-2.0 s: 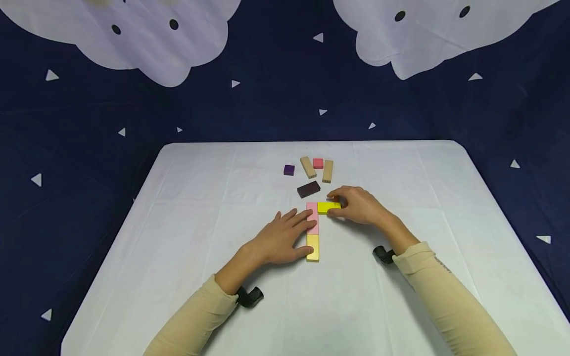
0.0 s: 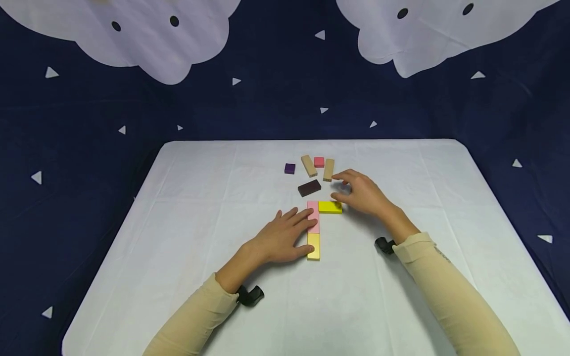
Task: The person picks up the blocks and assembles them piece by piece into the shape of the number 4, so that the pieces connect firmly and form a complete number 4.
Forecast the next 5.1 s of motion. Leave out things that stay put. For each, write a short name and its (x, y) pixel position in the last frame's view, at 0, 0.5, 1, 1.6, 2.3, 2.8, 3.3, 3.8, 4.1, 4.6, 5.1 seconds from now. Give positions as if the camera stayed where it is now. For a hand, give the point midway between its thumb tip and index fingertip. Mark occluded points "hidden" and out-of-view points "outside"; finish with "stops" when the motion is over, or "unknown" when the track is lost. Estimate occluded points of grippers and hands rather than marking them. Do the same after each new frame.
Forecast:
plain wooden rectangular block: (329, 169) (329, 169) (329, 169) (328, 170) (328, 170) (328, 172) (327, 176) (321, 180) (318, 181) (315, 183) (314, 186)
right hand: (333, 187) (335, 181) (333, 176) (331, 169) (329, 172) (331, 173) (329, 178) (324, 183) (320, 183) (316, 185) (314, 185)

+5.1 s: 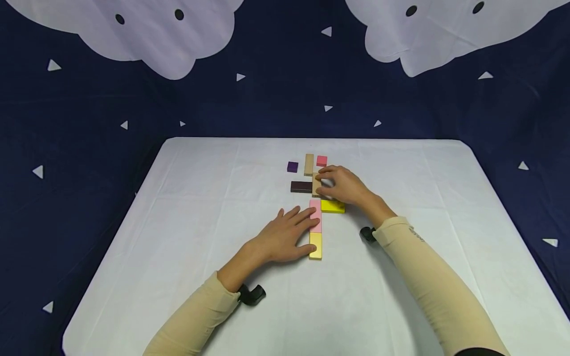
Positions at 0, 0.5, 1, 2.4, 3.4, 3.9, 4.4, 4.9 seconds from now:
right hand: (317, 184) (316, 188) (316, 189) (320, 219) (318, 225) stops

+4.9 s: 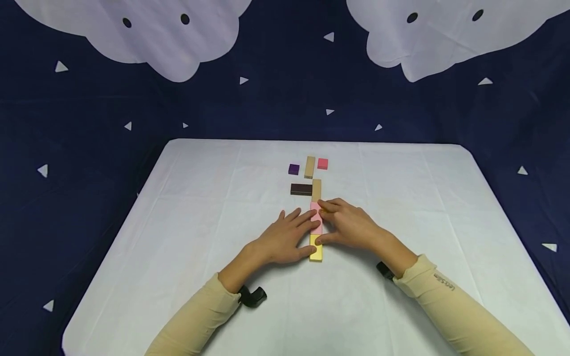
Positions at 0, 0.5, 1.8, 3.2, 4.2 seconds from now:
dark brown rectangular block: (301, 190) (301, 190) (301, 190) (297, 202) (300, 207)
left hand: (318, 236) (317, 226) (297, 190) (293, 201) (295, 207)

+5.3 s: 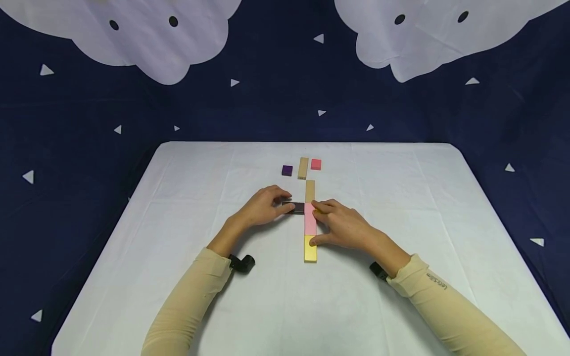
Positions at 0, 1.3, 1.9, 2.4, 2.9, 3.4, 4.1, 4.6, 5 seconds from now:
small purple square block: (287, 170) (287, 170) (286, 170) (286, 174) (285, 176) (278, 183) (273, 199) (274, 204) (274, 206)
left hand: (293, 202) (287, 169) (289, 169) (288, 173) (286, 176) (280, 183) (275, 199) (276, 204) (276, 207)

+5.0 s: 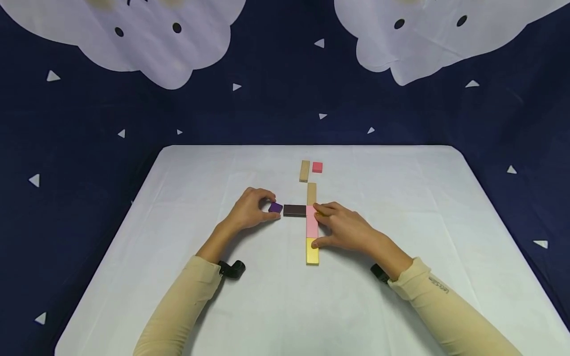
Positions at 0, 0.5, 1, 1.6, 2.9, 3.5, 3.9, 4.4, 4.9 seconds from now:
plain wooden rectangular block: (305, 171) (305, 171) (305, 171) (305, 171) (305, 171) (305, 172) (304, 172) (295, 178) (291, 182)
left hand: (277, 210) (279, 211) (279, 211) (280, 197) (301, 178) (306, 171) (305, 173) (297, 179) (292, 183)

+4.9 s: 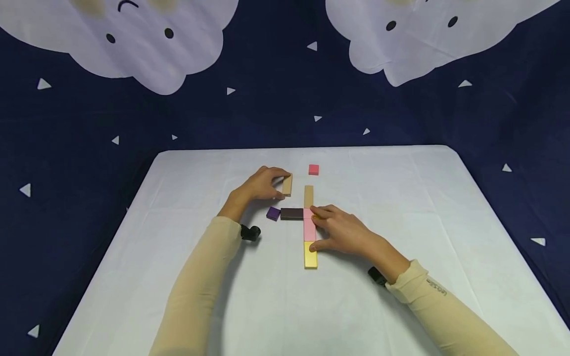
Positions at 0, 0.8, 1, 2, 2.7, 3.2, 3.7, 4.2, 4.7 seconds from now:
plain wooden rectangular block: (287, 185) (280, 191) (279, 192) stops

